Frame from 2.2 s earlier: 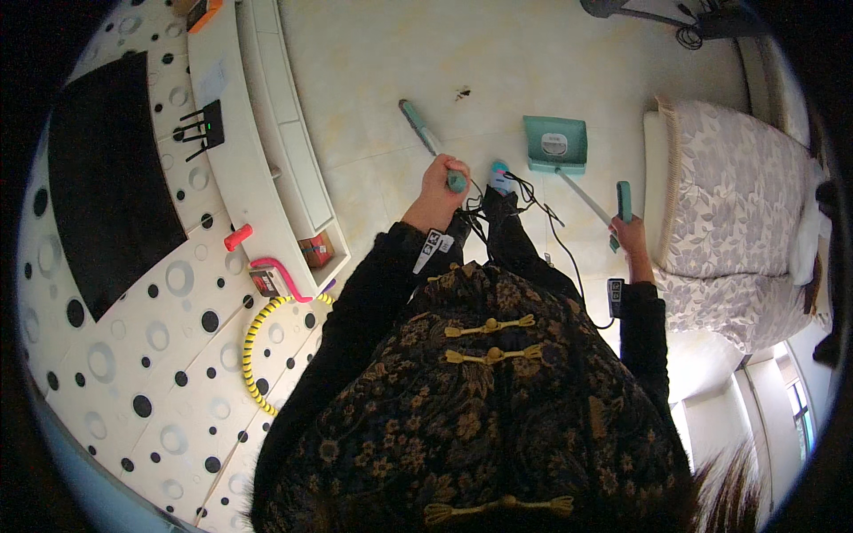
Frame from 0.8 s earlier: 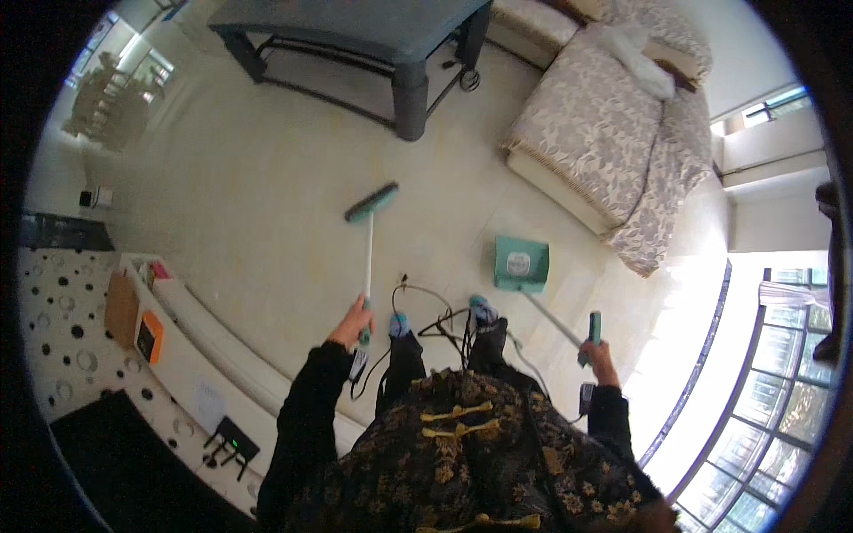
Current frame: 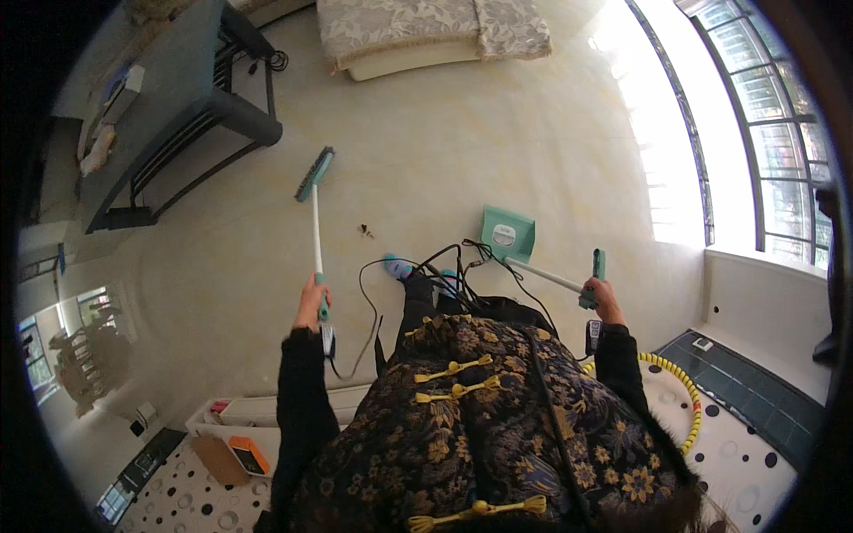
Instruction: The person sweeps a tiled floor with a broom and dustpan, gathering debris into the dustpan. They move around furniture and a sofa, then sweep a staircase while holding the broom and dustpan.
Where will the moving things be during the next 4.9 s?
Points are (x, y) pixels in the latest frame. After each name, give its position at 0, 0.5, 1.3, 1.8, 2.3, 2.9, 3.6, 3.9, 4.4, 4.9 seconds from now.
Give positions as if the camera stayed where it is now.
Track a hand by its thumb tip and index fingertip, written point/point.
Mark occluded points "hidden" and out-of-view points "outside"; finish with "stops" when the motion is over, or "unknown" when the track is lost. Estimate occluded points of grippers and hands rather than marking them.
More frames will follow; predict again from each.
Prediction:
teal broom with white pole: (316, 233) (319, 251) (436, 119) (465, 50) (342, 163) (462, 181) (448, 180) (364, 249) (389, 269) (349, 280)
teal long-handled dustpan: (508, 236) (503, 242) (513, 200) (514, 204) (503, 215) (526, 220) (529, 276) (509, 251) (476, 219) (476, 239)
left hand: (321, 284)/(316, 268) (315, 319)/(306, 301) (396, 164)/(403, 153) (436, 67)/(439, 70) (305, 212)/(309, 215) (404, 229)/(408, 233) (408, 216)/(414, 222) (338, 306)/(343, 311) (359, 330)/(362, 318) (318, 328)/(323, 319)
right hand: (584, 281)/(582, 286) (575, 277)/(574, 282) (579, 294)/(575, 299) (571, 297)/(570, 300) (571, 292)/(569, 295) (572, 328)/(570, 329) (574, 345)/(572, 347) (574, 307)/(573, 311) (564, 276)/(564, 277) (558, 275)/(558, 276)

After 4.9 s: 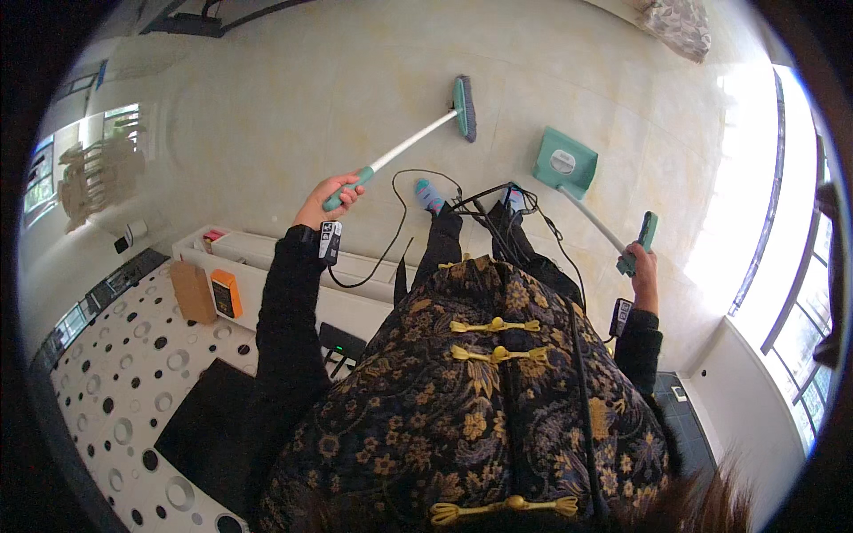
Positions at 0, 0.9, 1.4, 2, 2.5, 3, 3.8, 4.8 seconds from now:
teal broom with white pole: (413, 140) (412, 147) (398, 154) (441, 193) (411, 160) (452, 207) (444, 159) (359, 176)
teal long-handled dustpan: (566, 164) (515, 162) (518, 171) (518, 169) (518, 171) (522, 172) (519, 170) (515, 174)
small clump of dark debris: (452, 97) (452, 97) (452, 97) (487, 139) (513, 175) stops
left hand: (355, 176)/(364, 172) (358, 178)/(370, 160) (340, 226)/(348, 196) (417, 269)/(416, 240) (385, 239)/(382, 210) (416, 282)/(414, 251) (418, 230)/(417, 199) (376, 223)/(374, 213)
right hand: (632, 246)/(630, 247) (592, 226)/(594, 228) (569, 224)/(570, 219) (556, 205)/(557, 199) (557, 203)/(559, 201) (556, 203)/(558, 200) (554, 205)/(556, 200) (565, 213)/(568, 211)

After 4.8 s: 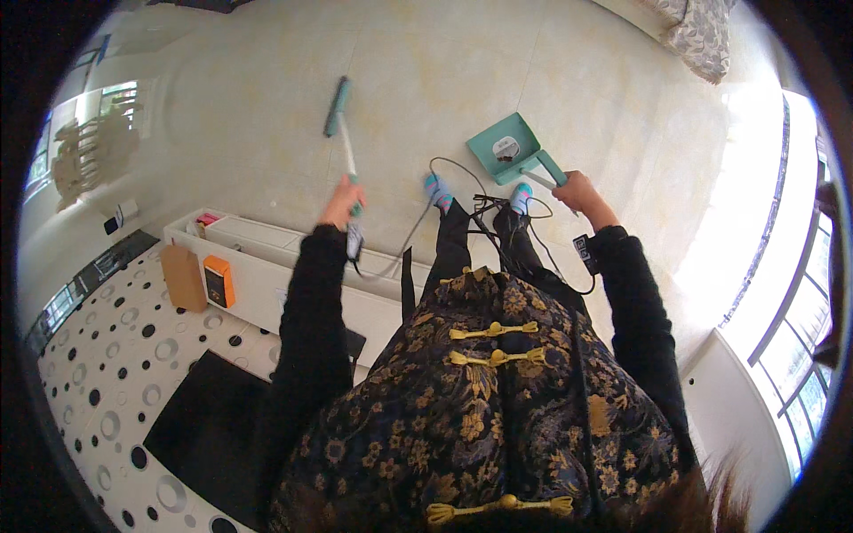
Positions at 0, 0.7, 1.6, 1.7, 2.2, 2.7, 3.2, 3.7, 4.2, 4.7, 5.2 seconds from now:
teal broom with white pole: (346, 144) (403, 104) (439, 177) (426, 134) (440, 87) (411, 183) (313, 197) (434, 208) (337, 130) (385, 131) (460, 194)
teal long-handled dustpan: (507, 149) (514, 146) (519, 150) (517, 148) (519, 143) (506, 148) (498, 150) (503, 152) (503, 143) (526, 157) (527, 161)
small clump of dark debris: (507, 157) (514, 157) (516, 161) (514, 160) (515, 153) (507, 157) (499, 158) (503, 159) (503, 152) (524, 165) (531, 170)
left hand: (360, 193)/(359, 182) (362, 183)/(362, 153) (371, 262)/(378, 225) (365, 221)/(372, 187) (402, 152)/(407, 126) (374, 283)/(371, 251) (336, 232)/(334, 230) (393, 294)/(390, 261) (335, 167)/(335, 166) (382, 188)/(379, 176) (389, 255)/(405, 226)
right hand: (557, 191)/(561, 190) (554, 194)/(556, 187) (551, 194)/(554, 188) (555, 197)/(557, 191) (551, 200)/(554, 195) (556, 191)/(562, 186) (564, 192)/(567, 187) (556, 190)/(561, 186) (573, 202)/(578, 200) (578, 223)/(581, 219) (568, 216)/(572, 214)

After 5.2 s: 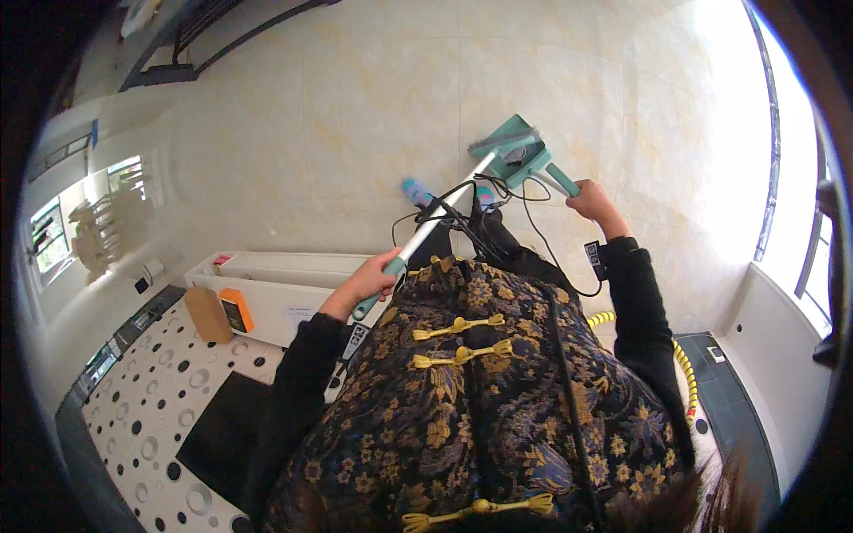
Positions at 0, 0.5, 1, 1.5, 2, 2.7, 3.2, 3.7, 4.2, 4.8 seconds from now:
teal broom with white pole: (450, 203) (376, 89) (472, 178) (375, 174) (434, 207) (366, 225) (436, 247) (479, 268) (388, 298) (293, 223)
teal long-handled dustpan: (514, 151) (528, 152) (544, 173) (528, 165) (510, 160) (497, 163) (490, 172) (509, 194) (476, 178) (367, 136)
small clump of dark debris: (520, 160) (528, 163) (543, 183) (531, 175) (517, 168) (506, 169) (499, 176) hidden hidden (374, 143)
left hand: (391, 279)/(402, 247) (370, 127)/(372, 121) (413, 234)/(423, 207) (362, 245)/(361, 244) (415, 274)/(414, 271) (381, 279)/(384, 282) (455, 281)/(458, 284) (484, 323)/(492, 321) (406, 308)/(412, 308) (299, 239)/(298, 239)
right hand: (570, 201)/(575, 197) (583, 243)/(589, 242) (594, 246)/(598, 243) (585, 229)/(588, 225) (582, 210)/(581, 205) (589, 184)/(589, 177) (569, 176)/(565, 171) (574, 182)/(571, 172) (541, 143)/(544, 139) (446, 92)/(451, 93)

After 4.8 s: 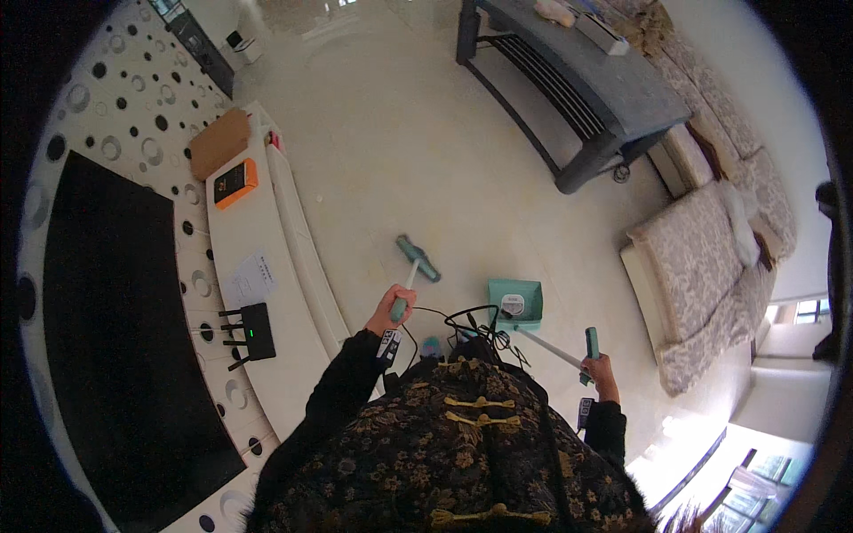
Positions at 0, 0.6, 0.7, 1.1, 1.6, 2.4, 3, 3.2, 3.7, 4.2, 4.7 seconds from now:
teal broom with white pole: (412, 276) (363, 215) (363, 215) (404, 117) (367, 85) (380, 34) (337, 41) (333, 37) (346, 8) (303, 29) (331, 2)
teal long-handled dustpan: (514, 305) (513, 196) (514, 184) (506, 154) (475, 104) (433, 41) (430, 28) (424, 29) (399, 19) (388, 24) (377, 13)
small clump of dark debris: (512, 314) hidden hidden hidden hidden hidden (429, 31) (422, 33) (397, 22) (386, 27) (375, 16)
left hand: (397, 289)/(398, 290) (369, 224)/(367, 231) (373, 210)/(371, 215) (424, 126)/(419, 118) (350, 102)/(349, 106) (388, 38)/(387, 40) (337, 43)/(336, 45) (347, 38)/(345, 36) (343, 14)/(340, 15) (309, 28)/(307, 29) (338, 2)/(337, 3)
right hand: (584, 358)/(584, 361) (580, 229)/(582, 233) (582, 220)/(583, 222) (573, 182)/(574, 186) (537, 108)/(539, 113) (488, 39)/(491, 42) (471, 24)/(475, 27) (472, 25)/(475, 27) (439, 6)/(441, 7) (432, 8)/(439, 11) outside

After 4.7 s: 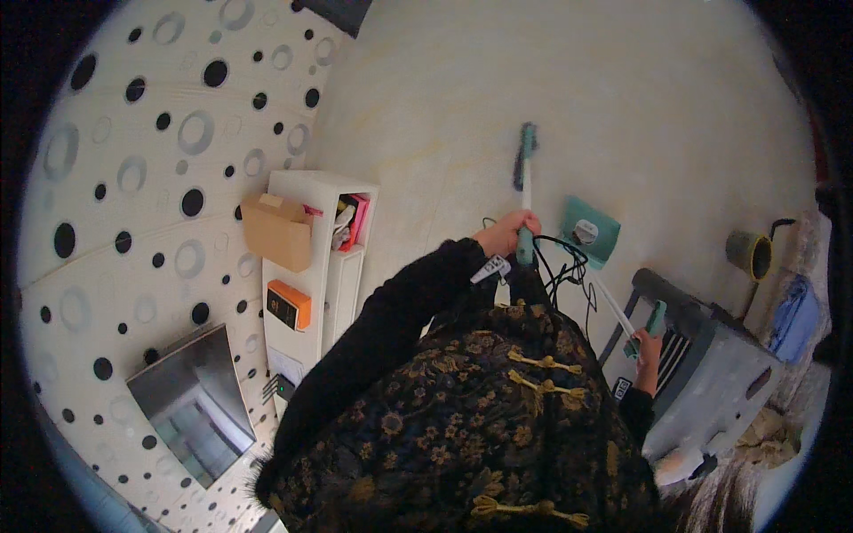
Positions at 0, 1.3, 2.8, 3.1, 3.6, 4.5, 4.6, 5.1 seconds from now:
teal broom with white pole: (526, 191) (443, 78) (706, 98) (730, 75) (762, 97) hidden hidden (811, 144)
teal long-handled dustpan: (588, 233) (568, 137) (720, 190) (749, 168) (773, 162) (803, 191) (805, 193) (810, 200)
small clump of dark debris: (578, 239) (553, 125) (735, 188) (764, 164) hidden hidden hidden hidden
left hand: (534, 219)/(527, 224) (448, 118)/(445, 118) (681, 82)/(674, 78) (714, 69)/(707, 63) (745, 78)/(739, 73) unknown
right hand: (640, 330)/(641, 332) (647, 239)/(641, 246) (743, 244)/(736, 252) (774, 215)/(767, 223) (798, 193)/(793, 200) (821, 180)/(811, 185) (825, 186)/(816, 191) (795, 352)/(801, 359)

